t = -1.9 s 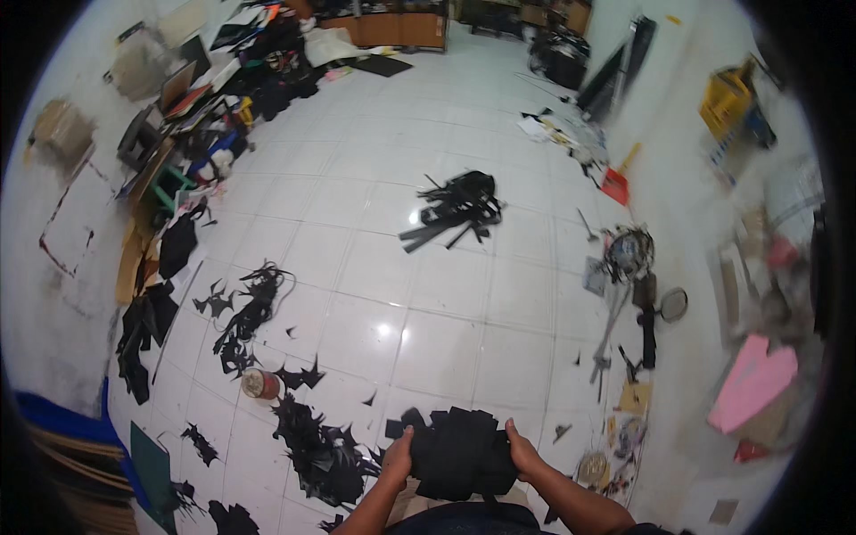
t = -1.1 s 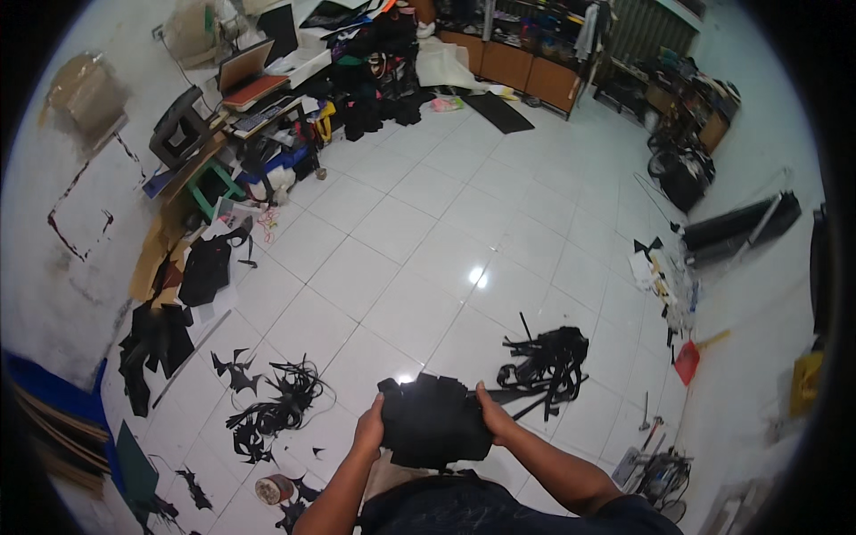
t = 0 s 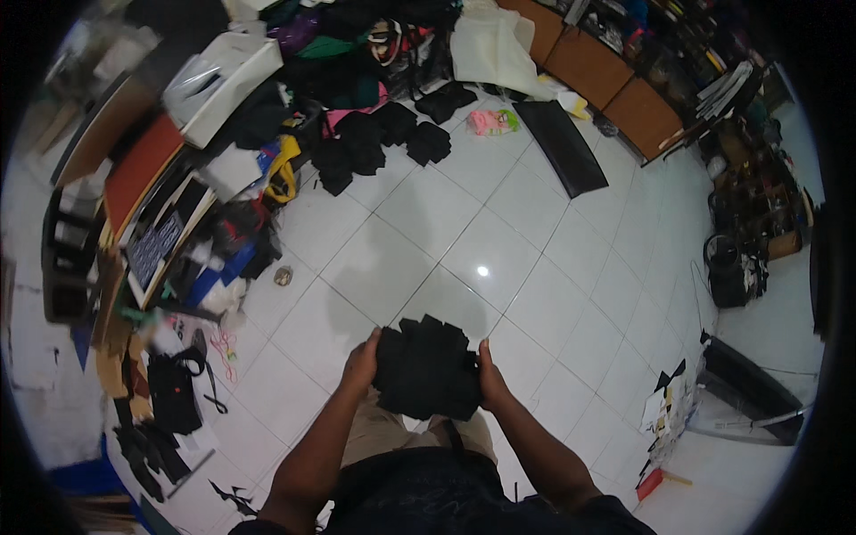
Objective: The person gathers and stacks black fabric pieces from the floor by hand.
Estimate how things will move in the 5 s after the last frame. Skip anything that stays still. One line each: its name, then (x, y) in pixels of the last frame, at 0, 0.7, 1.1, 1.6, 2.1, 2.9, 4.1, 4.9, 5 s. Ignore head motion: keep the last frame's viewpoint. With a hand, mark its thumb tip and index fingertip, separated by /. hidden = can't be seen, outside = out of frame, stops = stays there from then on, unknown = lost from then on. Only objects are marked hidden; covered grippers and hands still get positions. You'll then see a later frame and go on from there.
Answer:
stack of black fabric pieces: (427, 369) (410, 190) (402, 187) (398, 188) (397, 185) (397, 185) hidden hidden hidden
left hand: (375, 334)/(383, 348) (383, 164)/(389, 179) (386, 161)/(380, 173) (380, 164)/(373, 176) (358, 210)/(358, 208) (489, 377)/(494, 378) (516, 511)/(516, 500) outside outside
right hand: (487, 341)/(459, 359) (446, 171)/(431, 188) (431, 175)/(421, 191) (429, 177)/(415, 192) (428, 194)/(427, 208) (426, 141)/(441, 136) (287, 527)/(278, 518) outside outside

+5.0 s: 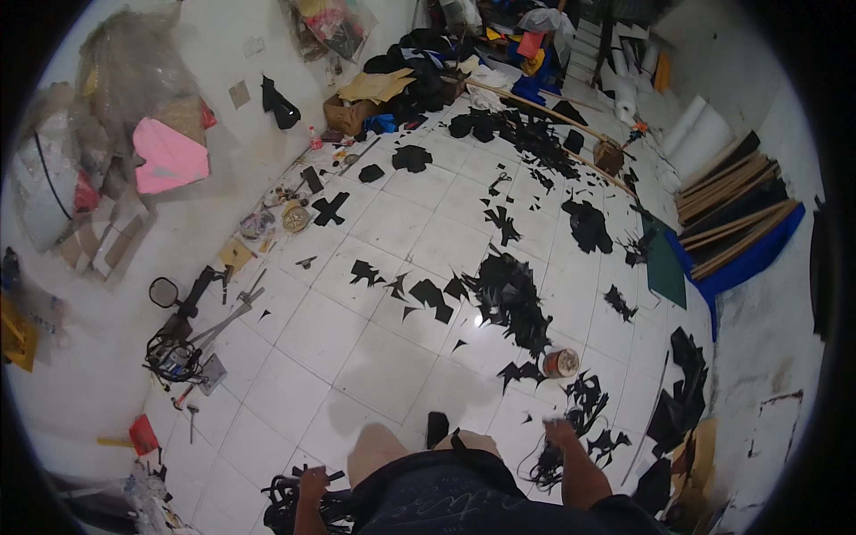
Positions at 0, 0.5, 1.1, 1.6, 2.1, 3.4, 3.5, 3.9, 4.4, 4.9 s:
left hand: (324, 470)/(326, 472) (267, 342)/(268, 348) (336, 239)/(335, 248) (374, 155)/(374, 161) (398, 156)/(395, 159) (403, 157)/(403, 158) stops
right hand: (543, 430)/(546, 426) (459, 320)/(465, 327) (487, 167)/(491, 173) (436, 134)/(438, 137) (415, 149)/(412, 151) stops

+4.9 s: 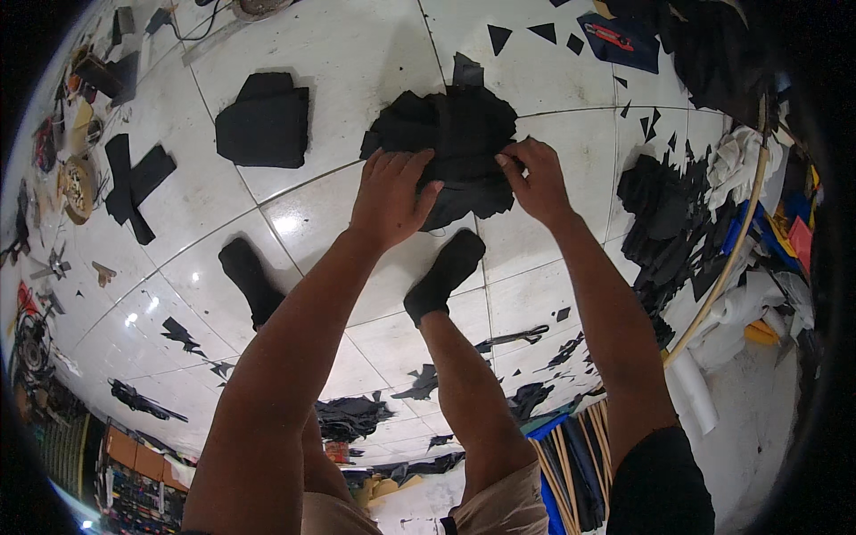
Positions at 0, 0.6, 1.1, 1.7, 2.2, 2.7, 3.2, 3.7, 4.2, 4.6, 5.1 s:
narrow black fabric strips: (127, 189) (127, 189) (127, 189) (127, 189) (132, 197) (135, 195) (132, 214) (156, 359) (412, 201) (449, 155) (445, 154)
left hand: (438, 186)/(431, 153) (413, 178)/(405, 158) (328, 417)/(318, 399) (189, 360)/(190, 345) (151, 346)/(157, 329) (149, 339)/(156, 324) (161, 337)/(176, 326) (127, 352)/(135, 331) (351, 151)/(365, 148) (416, 140)/(400, 133) (406, 151)/(374, 147)
right hand: (504, 159)/(509, 155) (513, 180)/(523, 170) (454, 218)/(461, 195) (138, 175)/(118, 177) (136, 154)/(126, 168) (137, 154)/(129, 163) (140, 193)/(141, 191) (182, 392)/(177, 366) (486, 263)/(482, 224) (515, 175)/(511, 151) (510, 168)/(498, 136)

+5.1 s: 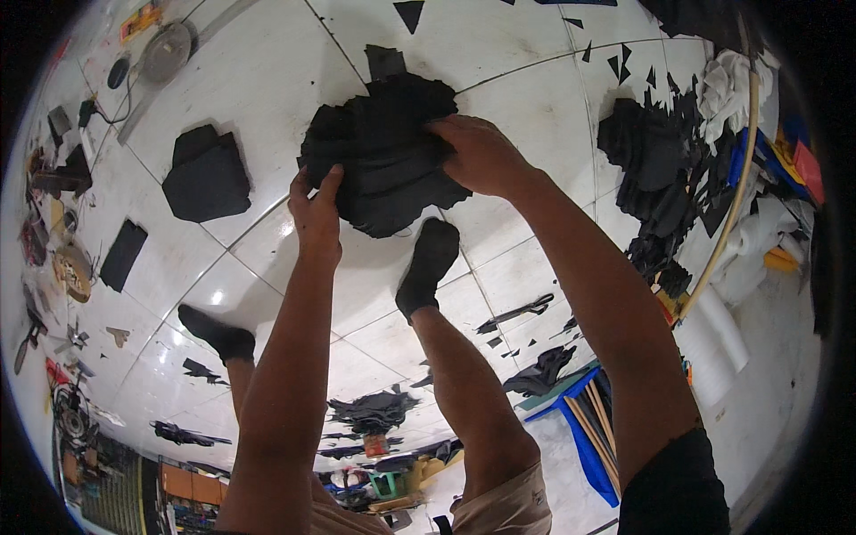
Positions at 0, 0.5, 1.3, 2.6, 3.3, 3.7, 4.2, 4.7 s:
narrow black fabric strips: (380, 158) (363, 164) hidden hidden hidden hidden hidden hidden
wide black rectangular fabric strips: (123, 254) (123, 254) (126, 250) (136, 261) (167, 396) (313, 387) (385, 169) (397, 152)
left hand: (336, 169)/(312, 168) (286, 353)/(284, 336) (182, 414)/(184, 400) (190, 410)/(183, 394) (193, 386)/(208, 379) (276, 400)/(277, 394) (293, 401)/(286, 392) (280, 389)/(270, 378)
right hand: (453, 154)/(433, 123) (450, 133)/(434, 98) (143, 253)/(120, 225) (160, 280)/(159, 257) (194, 445)/(204, 406) (300, 426)/(313, 368) (373, 261)/(391, 221) (366, 233)/(400, 198)

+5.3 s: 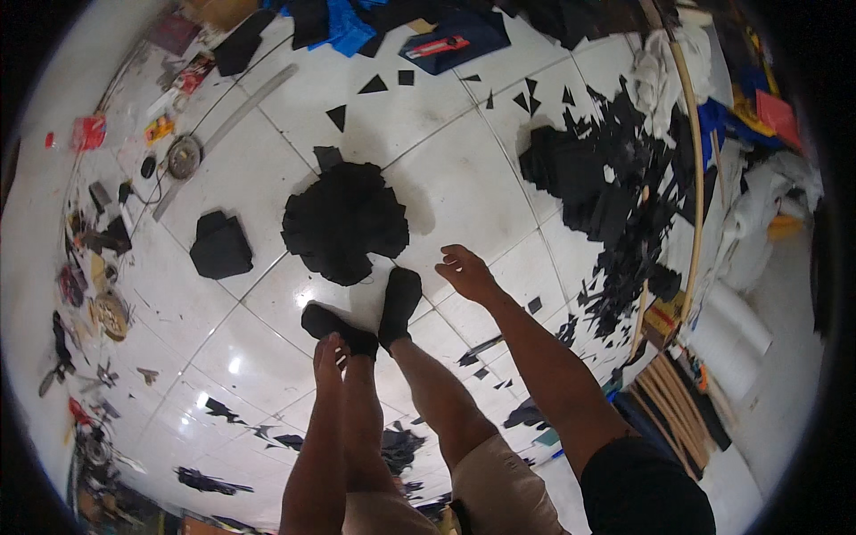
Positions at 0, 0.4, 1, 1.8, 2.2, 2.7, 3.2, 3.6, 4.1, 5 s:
left hand: (333, 337)/(339, 336) (308, 297)/(319, 299) (308, 278)/(325, 266) (314, 283)/(327, 271) (320, 285)/(327, 273) (322, 285)/(329, 273) (324, 283)/(332, 271) stops
right hand: (438, 267)/(446, 250) (381, 195)/(386, 171) (356, 185)/(358, 164) (354, 190)/(354, 165) (354, 190)/(354, 169) (351, 188)/(350, 168) (351, 193)/(351, 172) (354, 197)/(351, 174) (356, 192)/(354, 172) (358, 186)/(357, 169)

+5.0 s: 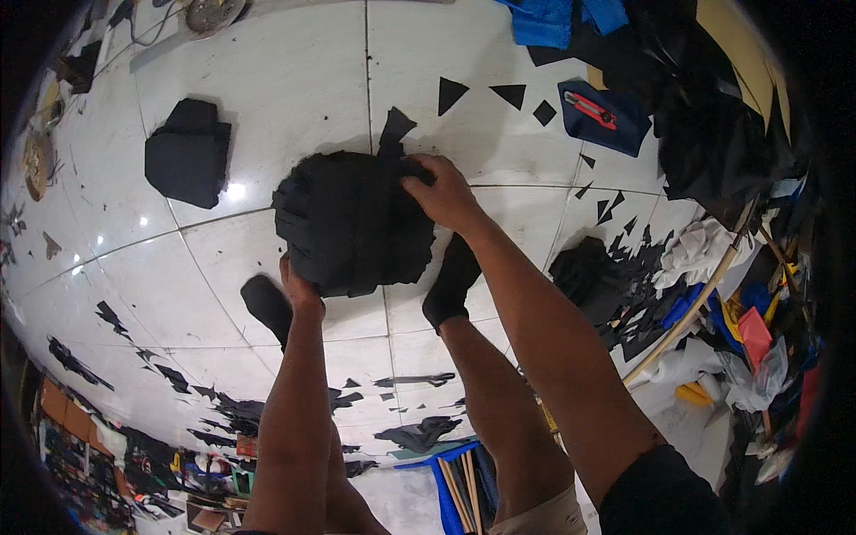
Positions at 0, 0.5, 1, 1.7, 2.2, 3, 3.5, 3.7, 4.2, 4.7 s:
large round pile of black fabric pieces: (353, 223) (348, 217) (348, 217) (361, 219) (360, 219) (354, 211) (357, 219) (356, 218) (348, 218) (366, 240)
left hand: (290, 257)/(293, 246) (274, 254)/(286, 246) (205, 260)/(207, 252) (260, 153)/(259, 124) (241, 155)/(245, 141) (313, 270)/(317, 246) (323, 285)/(331, 254) (320, 276)/(334, 251) (303, 248)/(311, 238) (266, 227)/(289, 202)
right hand: (400, 184)/(408, 158) (422, 177)/(439, 154) (426, 309)/(437, 302) (428, 252)/(415, 240) (382, 279)/(383, 271) (368, 282)/(363, 260) (389, 294)/(364, 252) (389, 295)/(369, 249) (380, 276)/(351, 235) (336, 291)/(322, 246)

